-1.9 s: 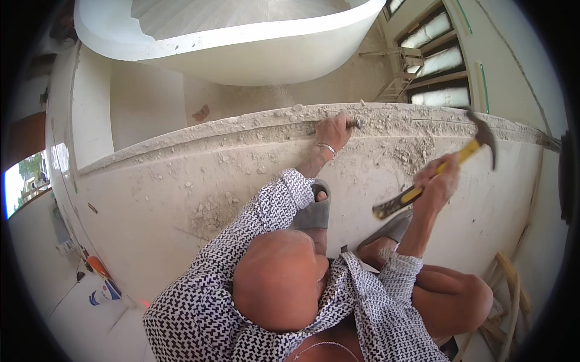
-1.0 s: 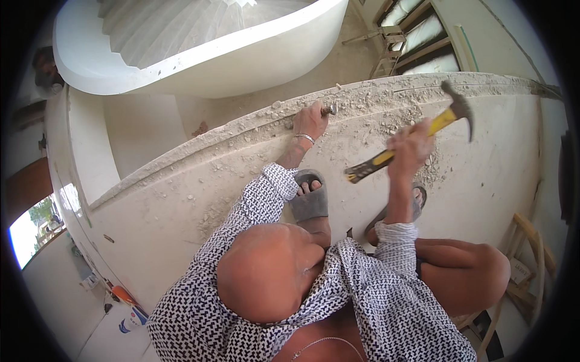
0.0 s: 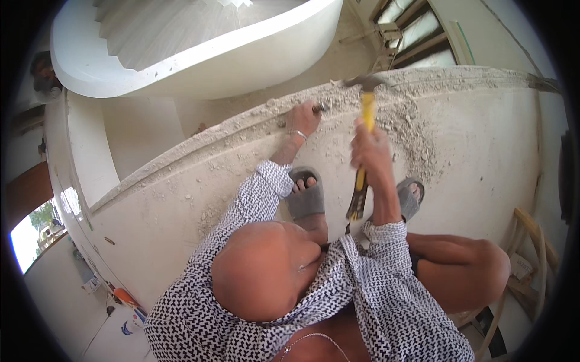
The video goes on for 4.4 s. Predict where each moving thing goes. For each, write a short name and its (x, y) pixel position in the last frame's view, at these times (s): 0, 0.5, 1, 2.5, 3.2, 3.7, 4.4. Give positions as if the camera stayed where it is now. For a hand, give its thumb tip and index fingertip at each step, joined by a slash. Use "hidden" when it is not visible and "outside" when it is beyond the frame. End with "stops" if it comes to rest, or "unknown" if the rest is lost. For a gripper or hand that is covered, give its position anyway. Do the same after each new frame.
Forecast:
claw hammer with yellow and black handle: (367, 124) (439, 119) (406, 128) (407, 120) (358, 137) (401, 119) (402, 126)
ribbed steel chisel: (303, 115) (302, 111) (307, 111) (300, 111) (299, 111) (301, 110) (260, 105)
left hand: (318, 106)/(313, 106) (317, 106)/(310, 107) (323, 107)/(317, 107) (320, 105)/(310, 107) (317, 107)/(308, 108) (321, 106)/(312, 107) (261, 90)/(258, 103)
right hand: (360, 121)/(357, 133) (429, 107)/(418, 118) (395, 118)/(391, 124) (392, 111)/(395, 114) (345, 140)/(347, 136) (385, 116)/(387, 113) (386, 129)/(390, 125)

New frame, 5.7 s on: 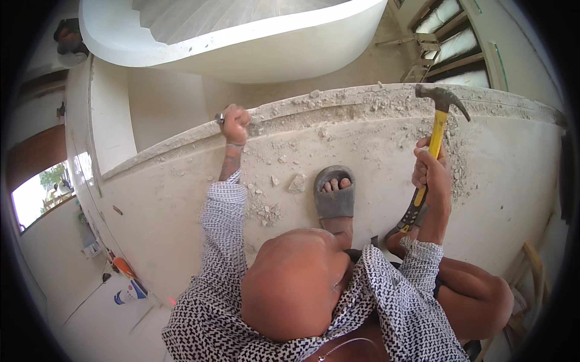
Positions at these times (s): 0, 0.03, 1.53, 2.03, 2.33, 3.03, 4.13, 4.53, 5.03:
claw hammer with yellow and black handle: (435, 145) (435, 145) (328, 60) (336, 69) (325, 88) (398, 87) (380, 154) (364, 152) (382, 145)
ribbed steel chisel: (235, 123) (244, 118) (284, 123) (289, 124) (289, 124) (307, 116) (330, 120) (324, 121) (322, 120)
left hand: (247, 109)/(243, 120) (251, 106)/(247, 118) (296, 106)/(295, 119) (301, 111)/(298, 121) (303, 113)/(298, 121) (321, 109)/(317, 111) (352, 117)/(342, 116) (350, 116)/(338, 116) (344, 115)/(334, 117)
right hand: (417, 147)/(420, 143) (417, 148)/(420, 143) (320, 84)/(330, 82) (311, 106)/(322, 100) (322, 112)/(331, 109) (387, 89)/(383, 99) (383, 146)/(379, 155) (375, 144)/(372, 152) (382, 138)/(379, 150)

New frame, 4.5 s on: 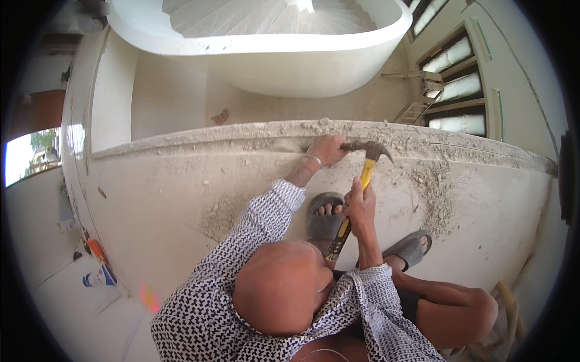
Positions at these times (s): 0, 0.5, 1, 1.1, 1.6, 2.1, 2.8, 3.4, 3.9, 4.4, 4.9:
claw hammer with yellow and black handle: (362, 184) (379, 180) (390, 178) (421, 178) (368, 185) (362, 183) (419, 182) (422, 181) (415, 177) (409, 180) (398, 162)
ribbed steel chisel: (327, 148) (326, 146) (319, 142) (321, 145) (331, 147) (321, 142) (298, 138) (265, 139) (316, 118) (297, 124) (314, 128)
left hand: (353, 147)/(341, 145) (348, 145)/(337, 145) (336, 142)/(330, 142) (341, 143)/(336, 141) (350, 148)/(346, 145) (341, 138)/(334, 138) (294, 124)/(289, 135) (268, 125)/(265, 136) (323, 101)/(316, 111) (307, 107)/(299, 117) (326, 112)/(321, 125)
right hand: (374, 178)/(369, 185) (381, 173)/(376, 184) (389, 171)/(384, 180) (420, 169)/(413, 178) (371, 178)/(368, 187) (362, 174)/(360, 184) (418, 175)/(411, 185) (418, 178)/(412, 187) (411, 175)/(405, 185) (405, 177)/(400, 187) (395, 161)/(390, 171)

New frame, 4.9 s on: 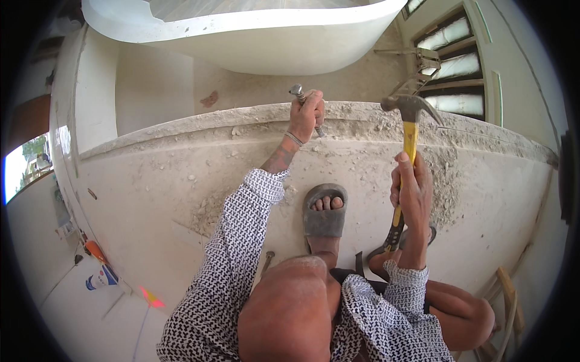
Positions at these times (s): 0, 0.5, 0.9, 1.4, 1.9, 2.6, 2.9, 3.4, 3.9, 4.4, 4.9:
claw hammer with yellow and black handle: (409, 154) (402, 103) (443, 62) (443, 96) (396, 124) (388, 140) (431, 121) (420, 126) (400, 118) (378, 117) (421, 82)
ribbed steel chisel: (308, 110) (332, 112) (333, 112) (334, 114) (345, 126) (334, 118) (333, 117) (318, 118) (320, 111) stops
left hand: (323, 92)/(317, 108) (348, 106)/(335, 117) (349, 108)/(337, 122) (352, 110)/(339, 123) (355, 111)/(345, 123) (349, 112)/(338, 123) (348, 115)/(338, 124) (333, 124)/(329, 121) (332, 119)/(326, 115) (332, 130)/(327, 126) (331, 124)/(326, 121)
right hand: (407, 153)/(399, 163) (394, 108)/(402, 119) (427, 81)/(420, 88) (401, 116)/(401, 116) (389, 123)/(395, 129) (397, 127)/(398, 125) (399, 127)/(400, 131) (408, 130)/(409, 138) (398, 126)/(400, 134) (373, 132)/(381, 129) (408, 93)/(404, 84)

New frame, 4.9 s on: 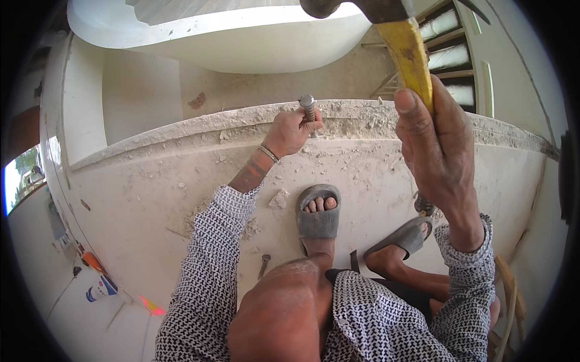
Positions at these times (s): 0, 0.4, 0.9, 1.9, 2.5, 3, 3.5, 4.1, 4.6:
claw hammer with yellow and black handle: (417, 81) (371, 112) (427, 62) (374, 138) (405, 118) (391, 107) (416, 84) (441, 65) (407, 46)
ribbed steel chisel: (310, 115) (316, 117) (309, 119) (313, 122) (292, 111) (301, 117) (300, 118) (290, 111) (299, 114)
left hand: (320, 123)/(315, 121) (325, 125)/(319, 121) (322, 128)/(317, 125) (324, 129)/(320, 127) (305, 119)/(301, 117) (312, 126)/(309, 123) (312, 129)/(309, 125) (303, 119)/(300, 116) (309, 124)/(306, 119)
right hand: (404, 95)/(398, 83) (371, 122)/(380, 123) (386, 99)/(389, 104) (375, 144)/(385, 144) (397, 129)/(402, 125) (382, 119)/(390, 112) (362, 119)/(373, 117) (428, 76)/(412, 84) (386, 70)/(384, 69)

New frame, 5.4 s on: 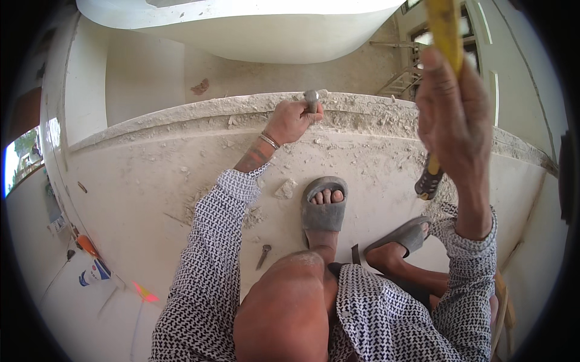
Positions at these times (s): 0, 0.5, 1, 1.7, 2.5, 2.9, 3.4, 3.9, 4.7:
claw hammer with yellow and black handle: (448, 50) (417, 45) (374, 102) (364, 115) (399, 100) (404, 52) (409, 67) (403, 26) (357, 90)
right hand: (436, 56)/(414, 69) (402, 56)/(384, 58) (372, 117)/(379, 115) (362, 130)/(369, 129) (392, 109)/(394, 123) (395, 63)/(402, 88) (397, 84)/(391, 93) (384, 34)/(387, 48) (361, 77)/(362, 89)

